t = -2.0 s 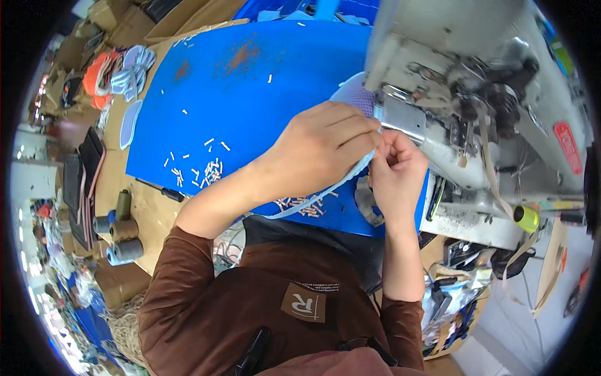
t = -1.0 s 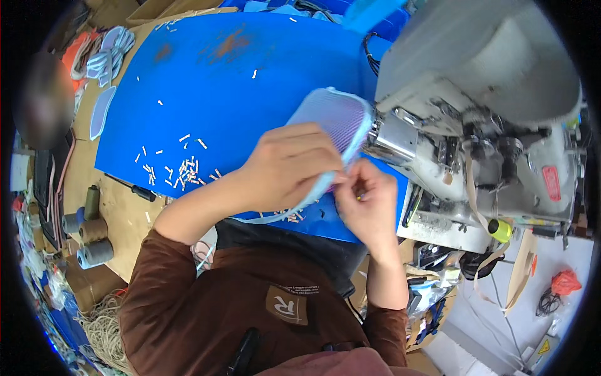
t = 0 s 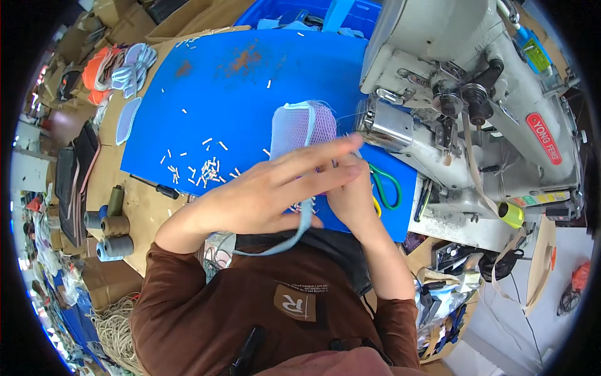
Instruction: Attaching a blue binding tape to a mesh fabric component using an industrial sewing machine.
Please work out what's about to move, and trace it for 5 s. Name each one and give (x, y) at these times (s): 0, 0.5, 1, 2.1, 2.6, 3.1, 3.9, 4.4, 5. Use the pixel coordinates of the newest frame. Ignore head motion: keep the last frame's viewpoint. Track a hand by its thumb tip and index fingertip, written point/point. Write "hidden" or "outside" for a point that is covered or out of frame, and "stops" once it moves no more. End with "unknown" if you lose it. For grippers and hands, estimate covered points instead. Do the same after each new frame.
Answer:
purple mesh fabric piece: (304, 136) (320, 156) (319, 160) (345, 108) (342, 116) (341, 121) stops
light blue binding tape: (304, 218) (306, 179) (320, 193) (370, 127) (364, 150) (358, 173) (353, 176) stops
left hand: (317, 208)/(346, 159) (328, 165)/(349, 122) (358, 129)/(345, 121) (342, 149)/(354, 135) (351, 190)/(363, 174) (340, 228)/(335, 220) (331, 223)/(328, 210) (338, 225)/(338, 217) (334, 223)/(335, 214)
right hand: (319, 156)/(321, 155) (321, 169)/(333, 146) (336, 178)/(336, 164) (361, 136)/(358, 135) (363, 145)/(359, 144) (352, 174)/(374, 165) (386, 165)/(386, 166) (363, 167)/(365, 168) (356, 172)/(359, 169)

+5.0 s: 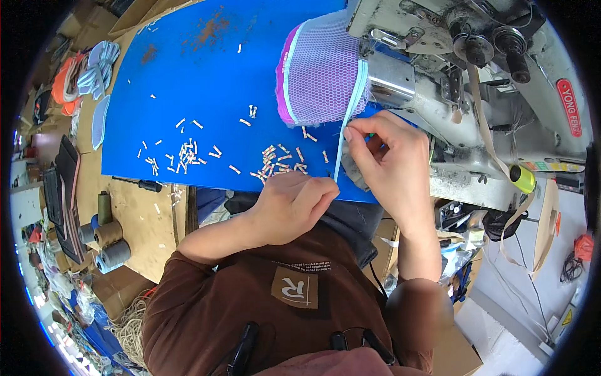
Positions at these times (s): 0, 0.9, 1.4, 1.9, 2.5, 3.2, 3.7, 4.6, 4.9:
purple mesh fabric piece: (322, 75) (322, 75) (347, 60) (342, 58) (338, 56) (334, 56) (343, 53) stops
light blue binding tape: (342, 139) (341, 124) (312, 153) (313, 150) (304, 158) (305, 160) (302, 136) (310, 138) (307, 140)
green and yellow handled scissors: (362, 158) (362, 158) (367, 152) (394, 147) (368, 155) (403, 154) stops
left hand: (330, 194)/(331, 186) (342, 142)/(346, 114) (345, 88)/(346, 84) (347, 86)/(351, 80) (308, 92)/(338, 75) (340, 109)/(357, 100) (331, 87)/(347, 77) stops
right hand: (351, 135)/(354, 131) (381, 143)/(385, 142) (379, 179)/(385, 152) (390, 176)/(422, 148) (376, 176)/(389, 154) (345, 99)/(349, 101) (325, 96)/(330, 103) (334, 93)/(341, 104) (330, 93)/(336, 107)

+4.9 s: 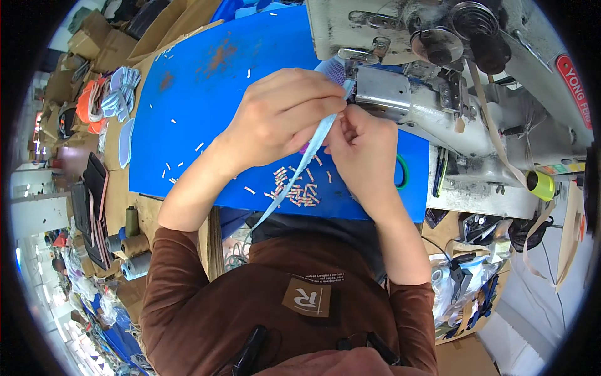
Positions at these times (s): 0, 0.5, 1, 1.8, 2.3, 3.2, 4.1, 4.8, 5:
purple mesh fabric piece: (331, 73) (333, 79) (330, 77) (333, 75) (330, 69) (315, 141) (332, 145) (336, 149) (334, 155)
light blue binding tape: (302, 164) (311, 170) (310, 169) (307, 163) (303, 165) (300, 164) (304, 166) (312, 172) (312, 175)
left hand: (326, 112)/(338, 101) (332, 119)/(344, 106) (330, 124)/(345, 111) (335, 113)/(343, 105) (327, 109)/(341, 101) (330, 112)/(336, 100) (335, 117)/(340, 106) (336, 122)/(346, 110) (332, 128)/(344, 116)
right hand: (326, 115)/(334, 128) (348, 113)/(342, 115) (351, 111)/(348, 123) (334, 116)/(333, 123) (323, 121)/(325, 123) (329, 116)/(330, 122) (338, 126)/(341, 135) (346, 124)/(347, 127) (340, 131)/(343, 127)

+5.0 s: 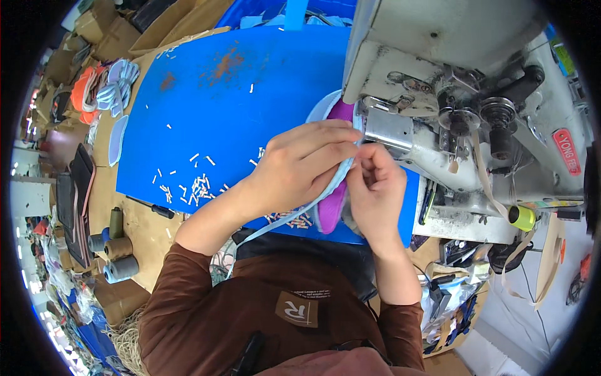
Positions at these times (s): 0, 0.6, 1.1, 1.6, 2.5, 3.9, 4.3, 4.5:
purple mesh fabric piece: (335, 183) (334, 184) (335, 182) (341, 184) (343, 167) (348, 115) (348, 104) (350, 105)
light blue binding tape: (315, 202) (316, 210) (314, 212) (312, 202) (312, 199) (297, 185) (303, 190) (309, 188)
left hand: (337, 158)/(351, 149) (338, 173)/(353, 166) (339, 164)/(355, 159) (342, 150)/(358, 142) (340, 157)/(356, 143) (343, 129)/(347, 119) (343, 135)/(351, 127) (339, 137)/(350, 128)
right hand: (343, 160)/(346, 157) (343, 170)/(350, 171) (347, 160)/(352, 160) (351, 146)/(351, 143) (355, 144)/(350, 148) (322, 147)/(329, 152) stops

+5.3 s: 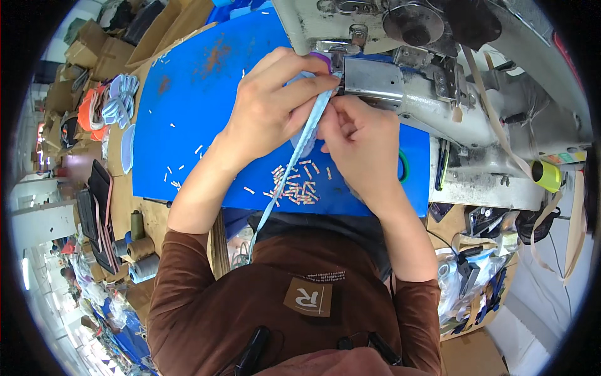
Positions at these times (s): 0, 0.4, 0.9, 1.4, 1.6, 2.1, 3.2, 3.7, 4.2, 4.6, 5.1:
purple mesh fabric piece: (308, 118) (320, 133) (321, 111) (316, 79) (314, 75) (317, 68) (323, 144) (318, 133) (311, 130) (318, 111) (316, 102)
light blue binding tape: (294, 160) (300, 163) (300, 170) (300, 183) (300, 177) (291, 166) (296, 170) (290, 181) (294, 180) (292, 190) (270, 220)
green and yellow handled scissors: (400, 166) (400, 166) (400, 166) (400, 166) (400, 166) (400, 166) (400, 166) (400, 166) (400, 166) (400, 166) (419, 182)
left hand: (318, 95)/(331, 81) (327, 108)/(335, 91) (328, 119)/(336, 101) (329, 123)/(335, 109) (324, 122)/(333, 106) (316, 109)/(326, 93) (319, 107)/(331, 97) (325, 119)/(331, 105) (329, 113)/(337, 99) (333, 120)/(334, 114) (337, 126)/(346, 139)
right hand: (323, 111)/(324, 115) (336, 107)/(332, 115) (340, 115)/(337, 124) (335, 122)/(335, 130) (335, 110)/(332, 117) (315, 112)/(324, 123) (338, 104)/(333, 119) (337, 130)/(338, 122) (331, 121)/(336, 111) (358, 163)/(375, 128) (416, 209)/(423, 191)

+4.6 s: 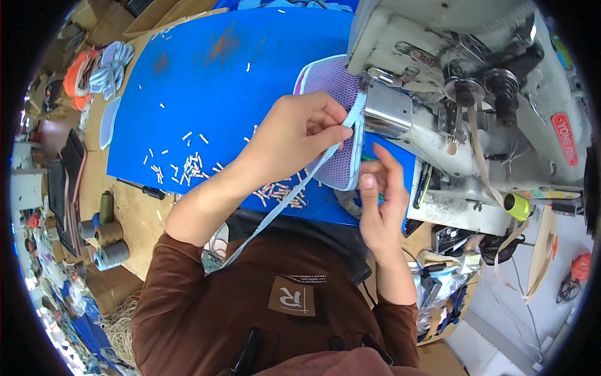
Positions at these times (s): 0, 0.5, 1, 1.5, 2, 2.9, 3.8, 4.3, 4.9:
purple mesh fabric piece: (333, 122) (333, 113) (333, 113) (333, 113) (333, 113) (333, 113) (336, 113) (337, 137) (338, 132)
light blue binding tape: (293, 193) (267, 220) (258, 224) (258, 205) (276, 212) (252, 193) hidden hidden hidden
green and yellow handled scissors: (362, 183) (405, 200) (411, 191) (396, 202) (370, 215) (368, 197) (364, 194) (406, 197) (414, 188)
left hand: (344, 134)/(345, 128) (349, 141)/(354, 153) (350, 142)/(357, 153) (348, 128)/(345, 135) (357, 116)/(354, 136) (317, 147)/(314, 151) (353, 126)/(344, 122) (347, 126)/(339, 127) (349, 108)/(347, 105)
right hand: (355, 176)/(375, 147) (398, 224)/(405, 208) (399, 214)/(416, 200) (394, 235)/(384, 211) (383, 240)/(350, 213) (403, 198)/(347, 222) (386, 198)/(339, 211) (427, 210)/(376, 214) (418, 206)/(417, 209)

